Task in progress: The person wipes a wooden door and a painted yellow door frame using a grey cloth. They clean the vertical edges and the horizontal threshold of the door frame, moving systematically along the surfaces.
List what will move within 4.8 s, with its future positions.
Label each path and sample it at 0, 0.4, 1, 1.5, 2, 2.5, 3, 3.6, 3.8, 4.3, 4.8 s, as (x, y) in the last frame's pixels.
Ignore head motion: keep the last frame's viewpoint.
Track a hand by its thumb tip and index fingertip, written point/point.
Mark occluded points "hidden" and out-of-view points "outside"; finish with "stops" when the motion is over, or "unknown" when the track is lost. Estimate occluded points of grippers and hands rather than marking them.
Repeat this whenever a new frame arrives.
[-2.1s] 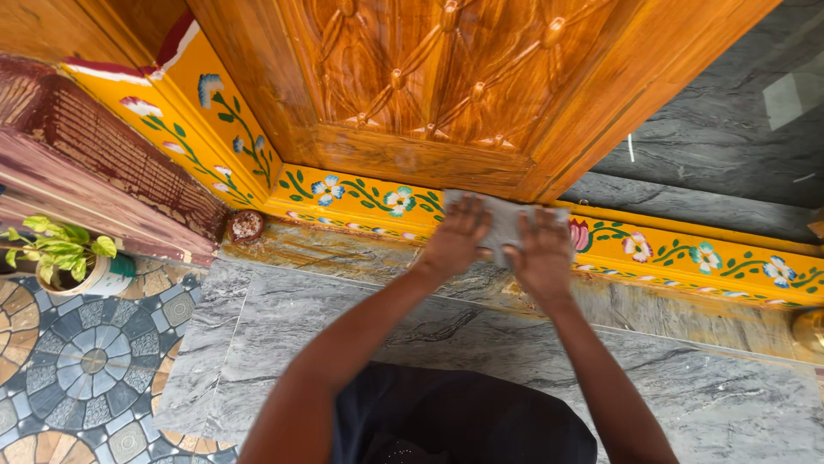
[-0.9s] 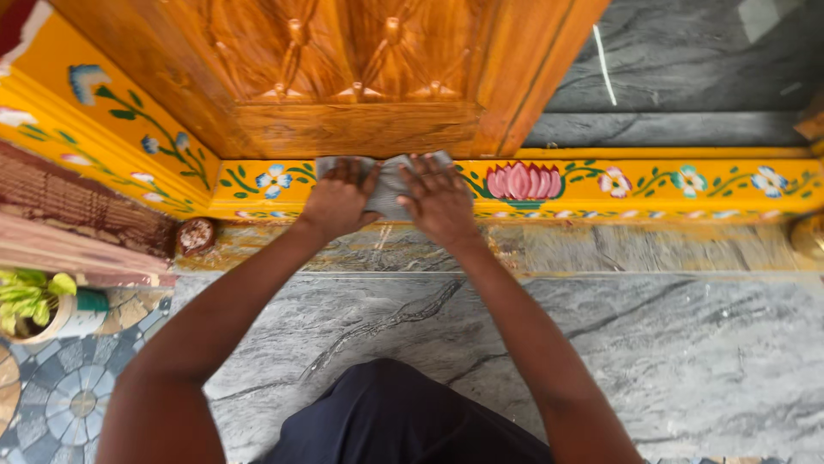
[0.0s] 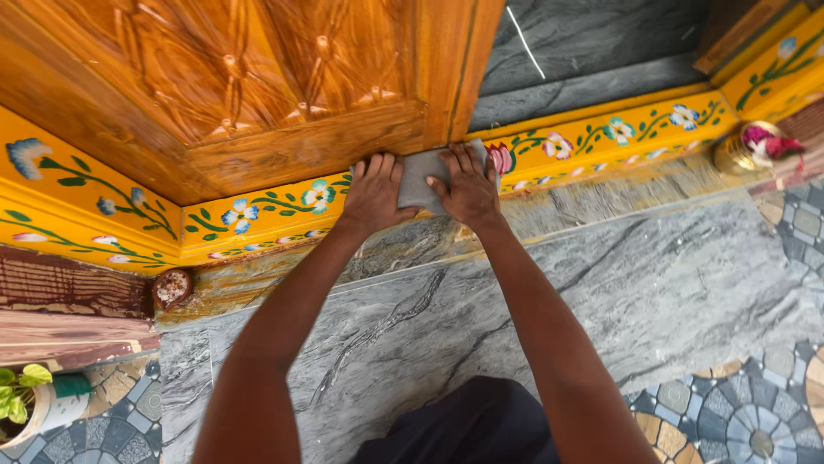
grey cloth: (420, 178) (425, 182) (420, 180) (413, 175) (417, 177) (577, 152) (545, 160) (371, 183) (349, 175) (421, 167) (555, 138)
carved wooden door leaf: (277, 84) (277, 84) (277, 84) (277, 84) (277, 84) (277, 84) outside outside outside outside outside
left hand: (417, 214)/(398, 160) (411, 221)/(415, 168) (411, 222)/(416, 172) (397, 219)/(402, 164) (381, 178)/(391, 164) (338, 206)/(353, 181) (383, 191)/(376, 142) (381, 138)/(362, 101) (349, 193)/(342, 149) (418, 200)/(415, 154) (547, 176)/(552, 132)
right hand: (429, 180)/(444, 153) (433, 187)/(444, 158) (430, 175)/(444, 159) (412, 171)/(432, 157) (407, 179)/(435, 154) (590, 145)/(613, 126) (552, 157)/(569, 130) (374, 177)/(398, 150) (363, 172)/(375, 152) (429, 165)/(449, 145) (563, 147)/(586, 131)

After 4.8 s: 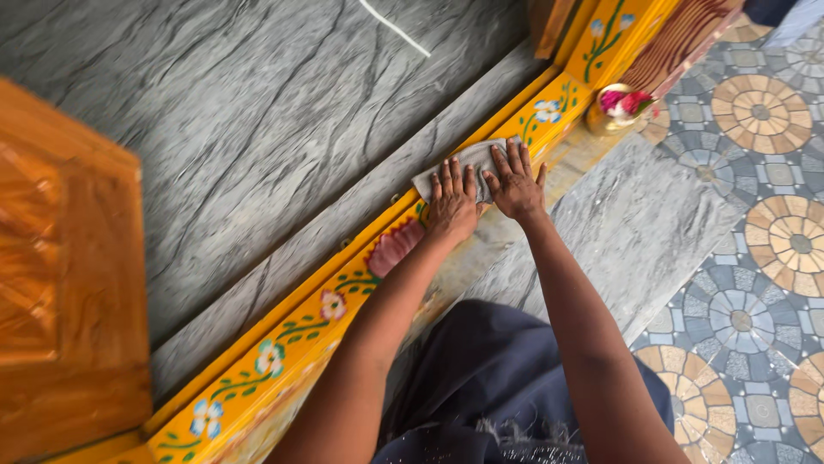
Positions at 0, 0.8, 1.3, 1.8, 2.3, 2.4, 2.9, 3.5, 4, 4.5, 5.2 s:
grey cloth: (474, 168) (518, 131) (392, 237) (286, 338) (423, 216) (418, 222) (264, 352) (400, 236) (284, 337) (239, 385) (373, 261)
left hand: (485, 204)/(468, 164) (527, 169)/(506, 127) (398, 275)/(375, 235) (306, 357)/(268, 329) (431, 245)/(404, 209) (424, 249)/(397, 214) (282, 380)/(241, 349) (409, 266)/(377, 231) (304, 370)/(258, 330) (290, 412)/(228, 386) (412, 325)/(364, 275)
right hand: (485, 173)/(496, 146) (521, 136)/(537, 106) (403, 243)/(406, 205) (305, 340)/(295, 311) (435, 226)/(432, 197) (427, 231)/(424, 202) (277, 363)/(265, 331) (406, 243)/(402, 214) (296, 347)/(288, 313) (263, 408)/(239, 376) (384, 279)/(377, 252)

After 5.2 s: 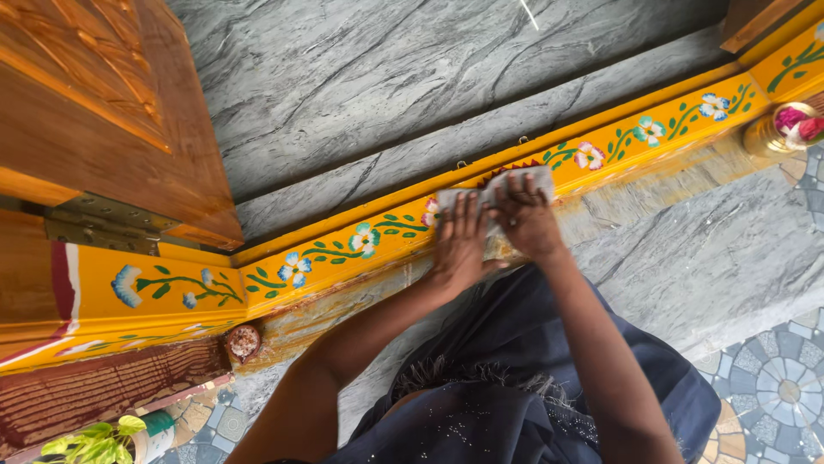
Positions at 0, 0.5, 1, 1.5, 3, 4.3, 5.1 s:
grey cloth: (492, 195) (370, 243) (560, 176) (677, 130) (444, 205) (686, 119) (483, 186)
left hand: (505, 265)/(481, 203) (372, 271)/(345, 243) (559, 203)/(556, 172) (686, 159)/(678, 101) (447, 234)/(439, 188) (669, 156)/(687, 100) (463, 218)/(475, 171)
right hand: (492, 215)/(495, 188) (383, 257)/(380, 222) (564, 164)/(565, 147) (681, 112)/(692, 94) (444, 197)/(468, 166) (686, 121)/(712, 103) (478, 189)/(515, 172)

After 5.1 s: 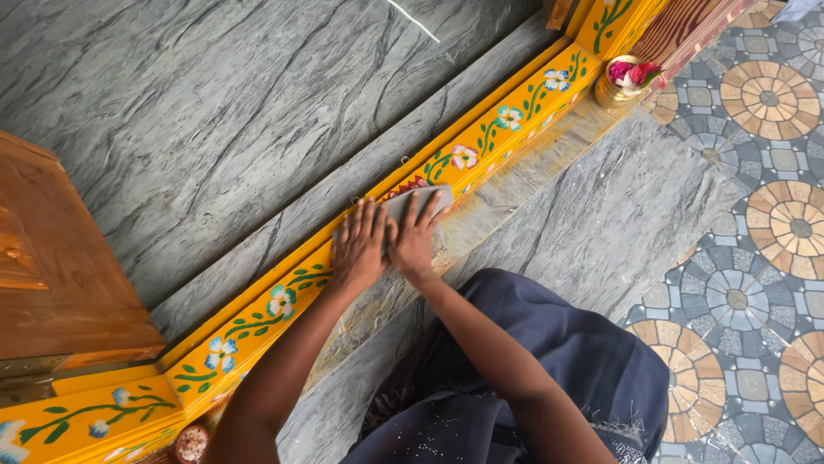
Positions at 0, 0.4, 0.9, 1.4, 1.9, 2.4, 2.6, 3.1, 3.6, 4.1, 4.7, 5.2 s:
grey cloth: (393, 217) (303, 291) (342, 264) (431, 176) (524, 97) (519, 106) (504, 122) (378, 223) (284, 317) (403, 218) (245, 347) (385, 234)
left hand: (387, 252)/(379, 206) (315, 321)/(278, 281) (360, 296)/(322, 251) (443, 213)/(417, 169) (533, 134)/(512, 87) (535, 135)/(504, 95) (520, 151)/(487, 113) (396, 254)/(353, 216) (319, 328)/(250, 305) (410, 249)/(379, 213) (243, 376)/(213, 348) (365, 260)/(359, 232)
right hand: (389, 221)/(417, 194) (309, 307)/(308, 274) (348, 265)/(345, 237) (435, 177)/(441, 152) (525, 97)/(532, 74) (521, 101)/(530, 75) (507, 118)/(517, 91) (380, 227)/(391, 191) (320, 322)/(307, 299) (412, 228)/(413, 198) (278, 361)/(254, 331) (420, 233)/(402, 216)

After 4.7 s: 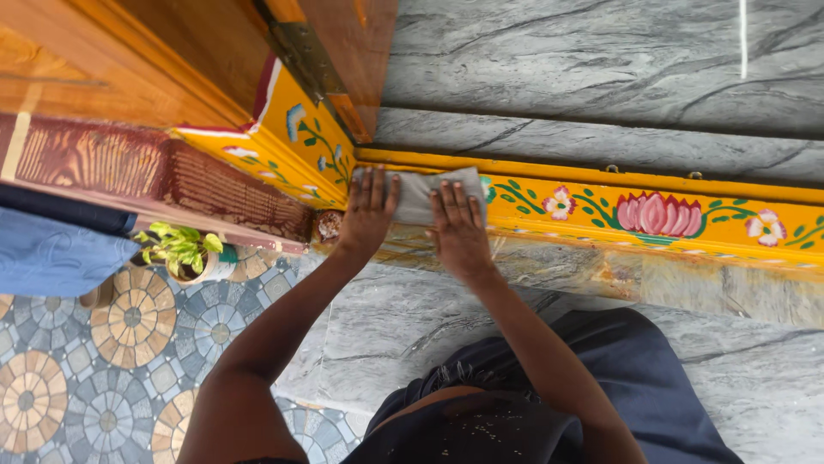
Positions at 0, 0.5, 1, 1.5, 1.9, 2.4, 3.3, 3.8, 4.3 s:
grey cloth: (417, 197) (604, 214) (567, 213) (516, 220) (690, 232) (593, 210) (590, 205) (715, 221) outside
left hand: (393, 215)/(396, 176) (562, 217)/(586, 191) (525, 224)/(551, 197) (484, 242)/(504, 203) (653, 257)/(685, 212) (563, 237)/(586, 192) (550, 259)/(571, 183) (672, 251)/(713, 208) (808, 266)/outside
right hand: (431, 231)/(438, 193) (636, 241)/(637, 212) (585, 228)/(593, 199) (544, 246)/(541, 209) (707, 256)/(710, 219) (584, 239)/(596, 205) (606, 211)/(622, 194) (730, 217)/(757, 207) outside

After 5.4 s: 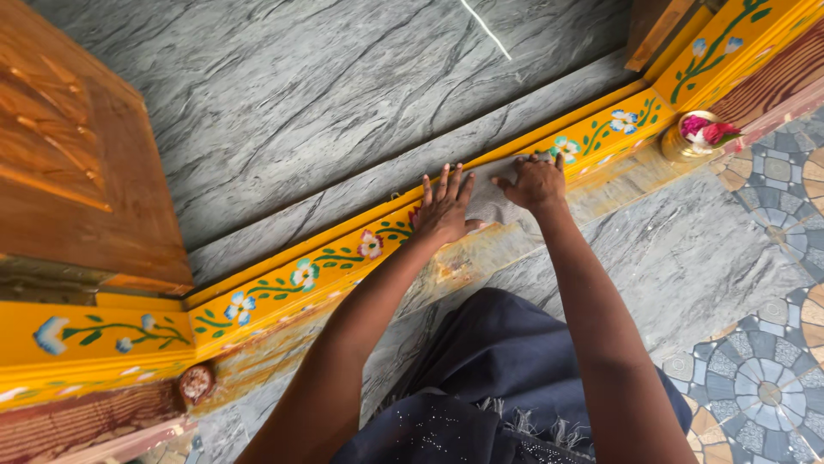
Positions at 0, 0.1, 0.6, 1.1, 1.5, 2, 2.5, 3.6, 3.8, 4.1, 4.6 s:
grey cloth: (491, 192) (456, 204) (282, 284) (292, 260) (389, 217) (426, 199) (262, 294) (350, 224) (400, 209) (467, 169) (541, 129)
left hand: (483, 226)/(470, 173) (450, 238)/(434, 187) (277, 329)/(257, 275) (310, 297)/(257, 245) (394, 256)/(359, 197) (421, 224)/(403, 191) (278, 322)/(234, 295) (354, 236)/(330, 208) (402, 232)/(386, 198) (470, 191)/(456, 157) (545, 145)/(528, 115)
right hand: (491, 182)/(520, 157) (456, 202)/(488, 177) (315, 290)/(311, 249) (313, 284)/(296, 231) (404, 248)/(397, 186) (439, 230)/(445, 171) (281, 324)/(276, 267) (359, 218)/(373, 186) (409, 209)/(428, 178) (471, 163)/(498, 138) (544, 118)/(566, 96)

